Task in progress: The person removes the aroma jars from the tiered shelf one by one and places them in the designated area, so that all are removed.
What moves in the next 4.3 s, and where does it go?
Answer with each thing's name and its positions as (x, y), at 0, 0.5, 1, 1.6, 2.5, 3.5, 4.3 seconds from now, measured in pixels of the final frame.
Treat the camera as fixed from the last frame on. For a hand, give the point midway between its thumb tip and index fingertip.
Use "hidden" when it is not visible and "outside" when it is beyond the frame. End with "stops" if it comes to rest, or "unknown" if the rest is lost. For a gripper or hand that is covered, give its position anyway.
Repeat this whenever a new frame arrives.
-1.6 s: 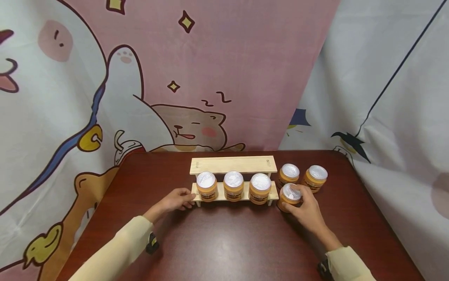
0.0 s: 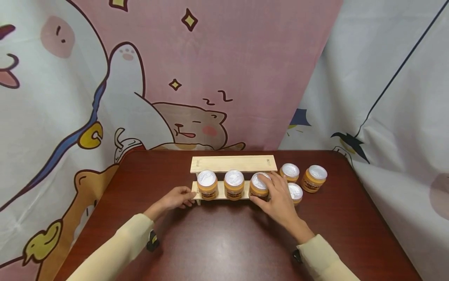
orange jar with white lid: (260, 187) (260, 185) (261, 182) (267, 176) (286, 172) (304, 174) (314, 177)
right hand: (260, 188) (260, 184) (260, 180) (267, 174) (287, 169) (307, 171) (316, 174)

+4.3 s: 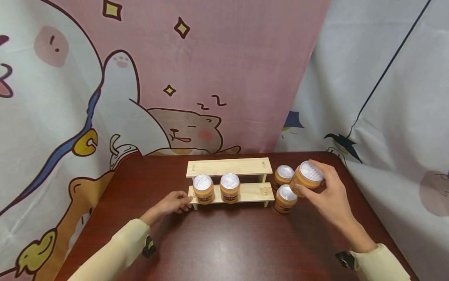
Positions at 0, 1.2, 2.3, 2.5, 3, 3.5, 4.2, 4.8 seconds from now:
orange jar with white lid: (307, 178) (318, 182) (322, 188) (323, 189) (323, 191) (320, 194) (314, 196) (313, 197)
right hand: (309, 175) (320, 178) (324, 184) (325, 185) (326, 187) (324, 191) (317, 192) (316, 193)

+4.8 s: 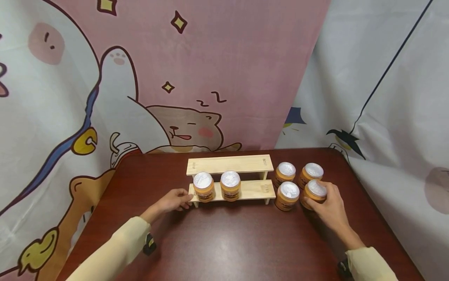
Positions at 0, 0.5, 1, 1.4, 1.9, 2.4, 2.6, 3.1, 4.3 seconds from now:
right hand: (318, 191) (318, 192) (319, 193) (319, 192) (297, 176) (245, 185) (237, 187) (230, 186) (232, 184)

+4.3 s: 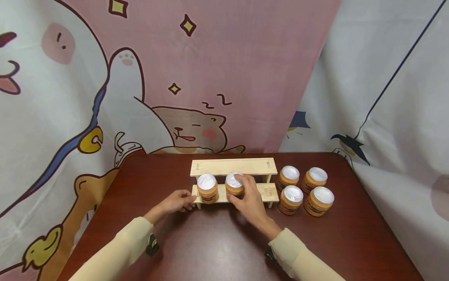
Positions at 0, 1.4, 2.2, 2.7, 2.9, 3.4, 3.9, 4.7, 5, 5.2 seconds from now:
orange jar with white lid: (235, 187) (246, 180) (256, 178) (263, 179) (267, 180) (273, 183) (280, 185) (288, 188) (291, 190) (293, 191)
right hand: (236, 186) (247, 178) (258, 176) (265, 177) (269, 177) (276, 182) (283, 184) (291, 186) (295, 188) (297, 189)

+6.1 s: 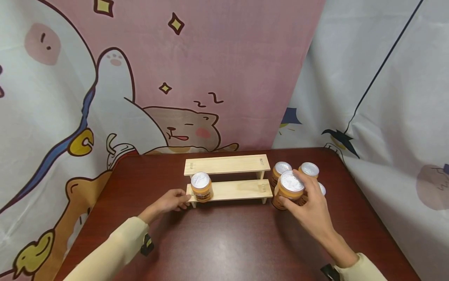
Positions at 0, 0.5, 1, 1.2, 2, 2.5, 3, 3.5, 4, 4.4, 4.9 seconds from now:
orange jar with white lid: (290, 188) (293, 191) (296, 193) (296, 195) (300, 199) (300, 202) (301, 203) (300, 206) (295, 210) (292, 214) (289, 216)
right hand: (294, 185) (296, 188) (298, 190) (299, 193) (303, 197) (304, 199) (305, 201) (304, 204) (298, 209) (295, 213) (292, 216)

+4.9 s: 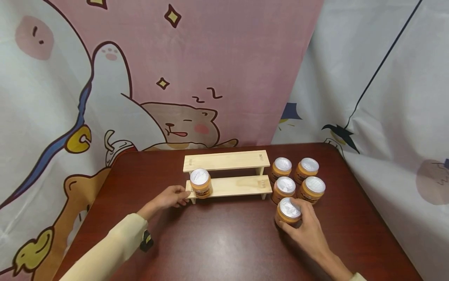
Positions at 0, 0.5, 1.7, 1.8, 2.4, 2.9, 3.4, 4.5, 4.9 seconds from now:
right hand: (291, 212) (291, 213) (289, 214) (288, 214) (289, 215) (289, 216) (289, 216) (216, 184) (205, 184)

